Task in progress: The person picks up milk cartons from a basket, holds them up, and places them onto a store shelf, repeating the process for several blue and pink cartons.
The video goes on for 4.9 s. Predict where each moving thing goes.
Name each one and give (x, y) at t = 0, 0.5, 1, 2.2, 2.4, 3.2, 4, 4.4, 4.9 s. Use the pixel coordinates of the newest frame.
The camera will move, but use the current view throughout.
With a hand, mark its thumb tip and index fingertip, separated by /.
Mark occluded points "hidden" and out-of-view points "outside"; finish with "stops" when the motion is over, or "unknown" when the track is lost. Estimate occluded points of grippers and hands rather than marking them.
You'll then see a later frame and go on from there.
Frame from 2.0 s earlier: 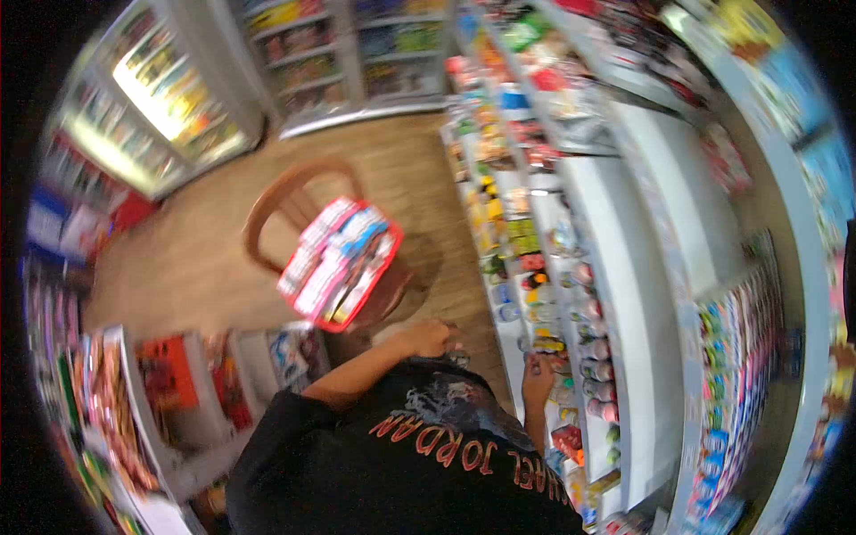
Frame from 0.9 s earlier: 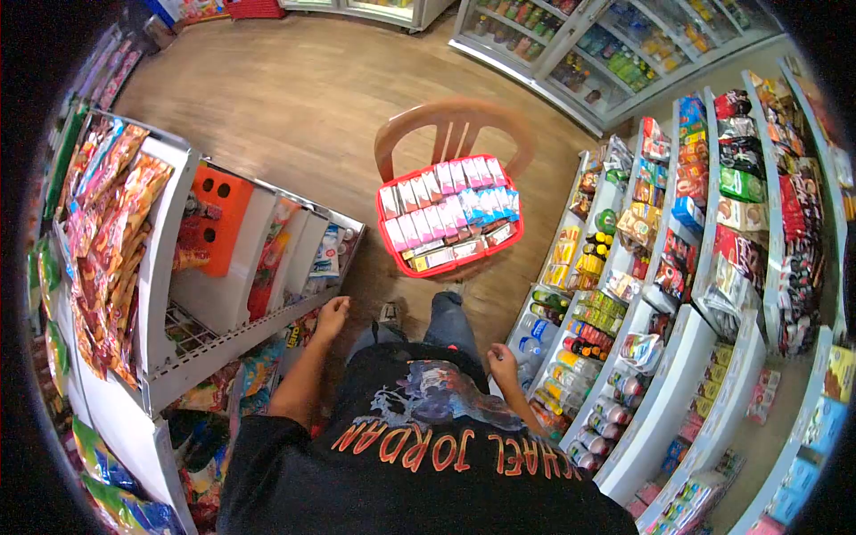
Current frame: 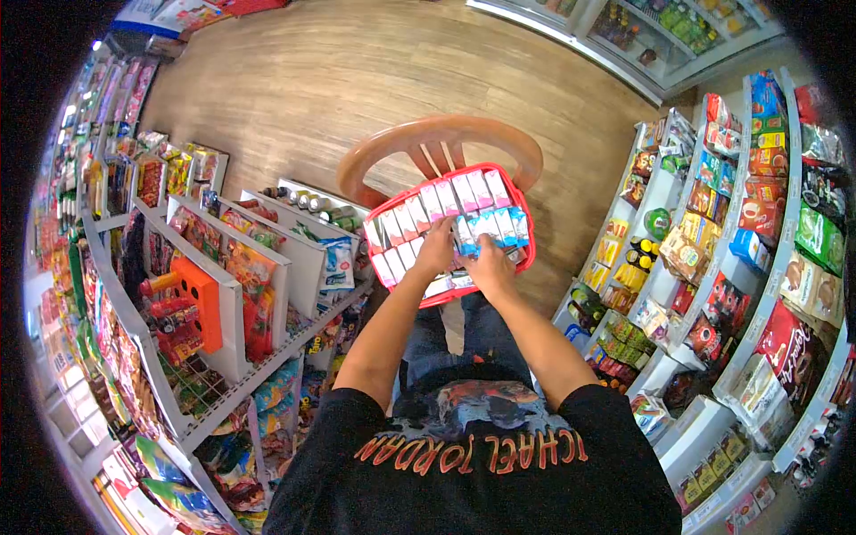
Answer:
blue and white milk carton: (465, 235) (453, 249) (406, 295) (515, 501) (538, 526) outside outside stops
left hand: (450, 234)/(454, 212) (437, 238)/(434, 217) (366, 304)/(384, 284) (501, 533)/(526, 513) outside outside outside outside (477, 344)/(474, 338)
right hand: (462, 254)/(481, 238) (458, 264)/(472, 253) (411, 333)/(412, 315) outside/(506, 526) outside outside outside outside (433, 444)/(429, 442)

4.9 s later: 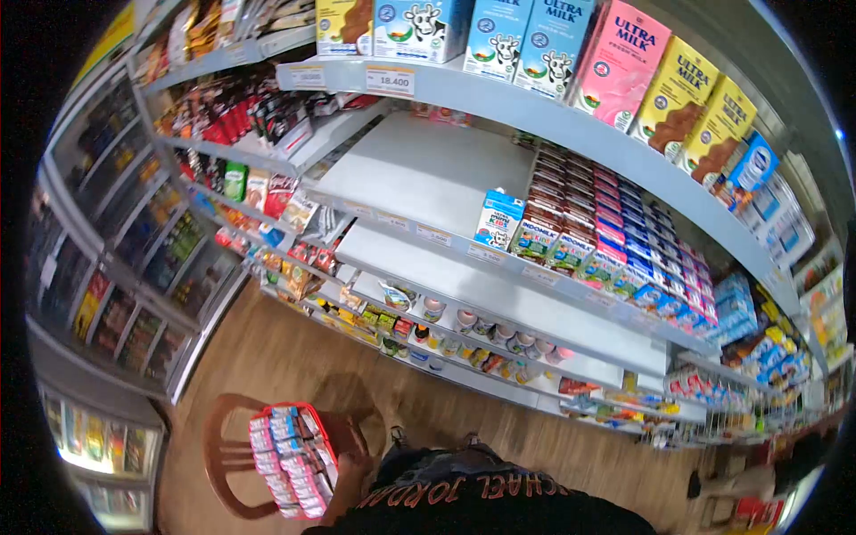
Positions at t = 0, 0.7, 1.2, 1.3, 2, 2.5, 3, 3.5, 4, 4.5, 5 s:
blue and white milk carton: (281, 436) (281, 436) (281, 436) (281, 436) (288, 445) (287, 445) (291, 467) (283, 503) (286, 512) (393, 454) (490, 298)
left hand: (370, 450)/(368, 452) (406, 501)/(399, 499) outside outside (291, 458)/(299, 446) (287, 452)/(293, 442) (281, 479)/(282, 473) (282, 520)/(274, 515) outside/(268, 525) (407, 491)/(380, 459) (503, 343)/(486, 297)
right hand: (518, 476)/(520, 479) (512, 397)/(509, 398) (460, 440)/(457, 431) (433, 439)/(427, 430) (287, 445)/(264, 450) (283, 448)/(260, 453) (286, 468)/(248, 462) (287, 517)/(240, 501) outside/(243, 516) (431, 501)/(399, 474) (532, 365)/(550, 314)

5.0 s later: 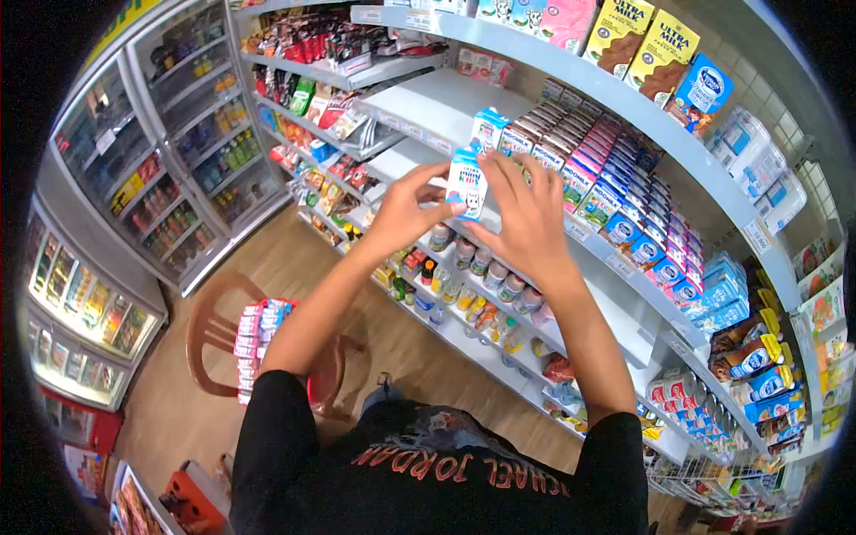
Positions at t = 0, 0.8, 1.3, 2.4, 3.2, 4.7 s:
blue and white milk carton: (465, 185) (488, 133) stops
left hand: (458, 205)/(454, 168) (470, 138)/(476, 103) (476, 137)/(478, 104) (369, 314)/(372, 310) (328, 444)/(330, 445) (278, 334)/(286, 329)
right hand: (477, 225)/(486, 159) (477, 154)/(486, 99) (480, 153)/(487, 96) (479, 419)/(484, 420) (456, 353)/(458, 354) (267, 325)/(248, 323)

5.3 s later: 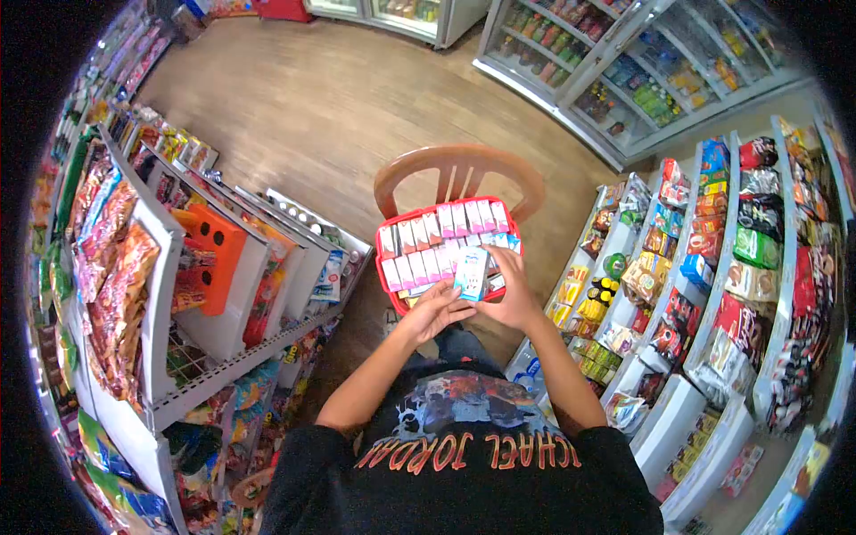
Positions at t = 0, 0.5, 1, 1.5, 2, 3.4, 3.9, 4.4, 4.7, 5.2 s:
blue and white milk carton: (469, 274) (446, 326) (505, 413) (562, 514) outside outside stops
left hand: (456, 286)/(464, 278) (424, 342)/(439, 312) (481, 430)/(505, 401) (548, 525)/(573, 508) outside outside (571, 438)/(578, 436) (372, 345)/(365, 339) (399, 353)/(396, 347) (442, 303)/(439, 295)
right hand: (476, 298)/(488, 244) (437, 365)/(477, 309) (477, 457)/(553, 433) outside outside outside (464, 475)/(469, 478) (443, 469)/(444, 469) (528, 435)/(529, 433) (507, 317)/(520, 290)

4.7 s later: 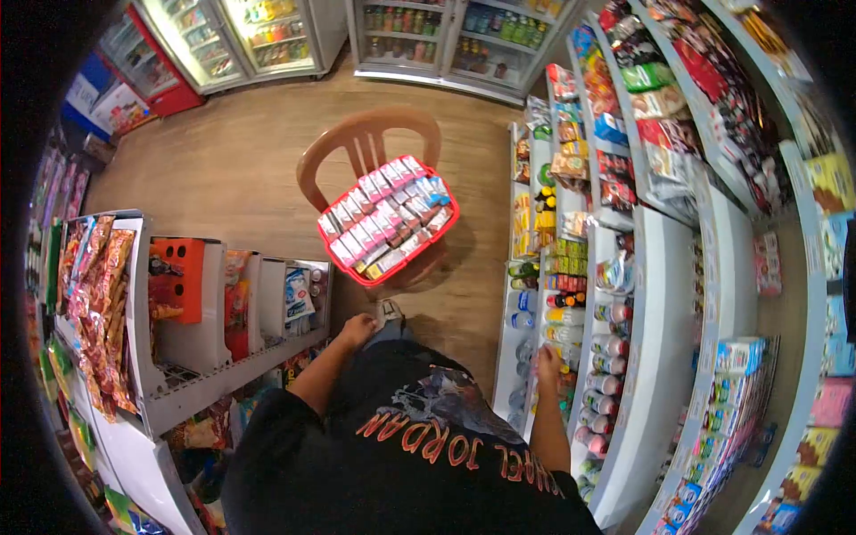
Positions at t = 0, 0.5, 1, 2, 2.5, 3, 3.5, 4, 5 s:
blue and white milk carton: (425, 188) (425, 188) (422, 190) (392, 184) (385, 201) (459, 236) (588, 369) (709, 369) (741, 355)
left hand: (375, 317)/(372, 316) (389, 248)/(385, 245) (426, 203)/(407, 180) (369, 177)/(401, 167) (358, 189)/(394, 181) (434, 213)/(470, 216) (592, 353)/(605, 347) (705, 380)/(730, 357) (736, 363)/(768, 341)
right hand: (538, 345)/(538, 344) (448, 230)/(447, 202) (434, 193)/(414, 171) (399, 202)/(395, 142) (382, 225)/(391, 152) (448, 267)/(490, 197) (576, 403)/(644, 379) (689, 399)/(740, 396) (725, 373)/(765, 369)

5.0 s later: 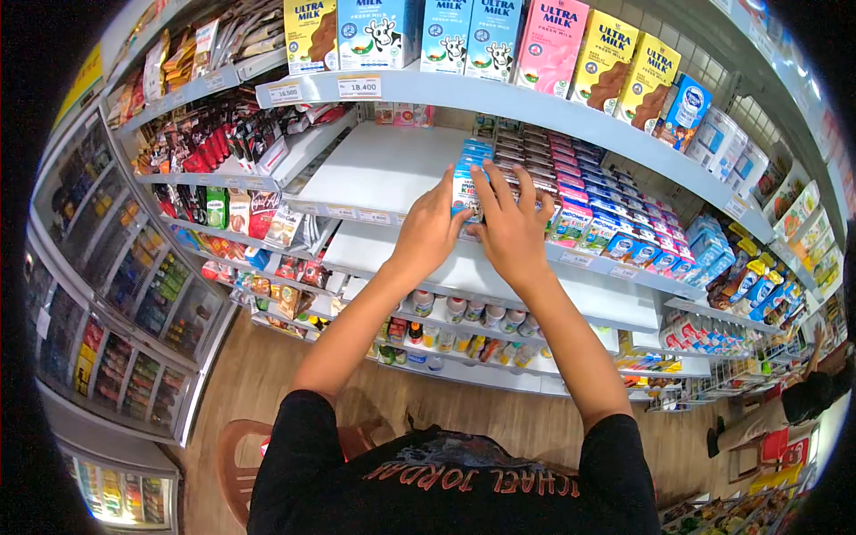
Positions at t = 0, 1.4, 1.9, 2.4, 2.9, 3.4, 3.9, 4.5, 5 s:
blue and white milk carton: (294, 431) (294, 431) (294, 431) (294, 431) (294, 431) (299, 433) (301, 434) (294, 462) (307, 493)
left hand: (468, 207)/(449, 160) (438, 121)/(466, 139) (378, 454)/(382, 453) outside (329, 498)/(332, 494) (296, 448)/(298, 450) (285, 442)/(285, 442) (274, 485)/(272, 476) (294, 526)/(287, 511)
right hand: (478, 223)/(478, 172) (484, 250)/(483, 207) (533, 440)/(535, 440) (482, 394)/(484, 393) (344, 443)/(337, 432) (289, 436)/(281, 424) (286, 433)/(277, 426) (269, 464)/(263, 458) (295, 518)/(270, 495)

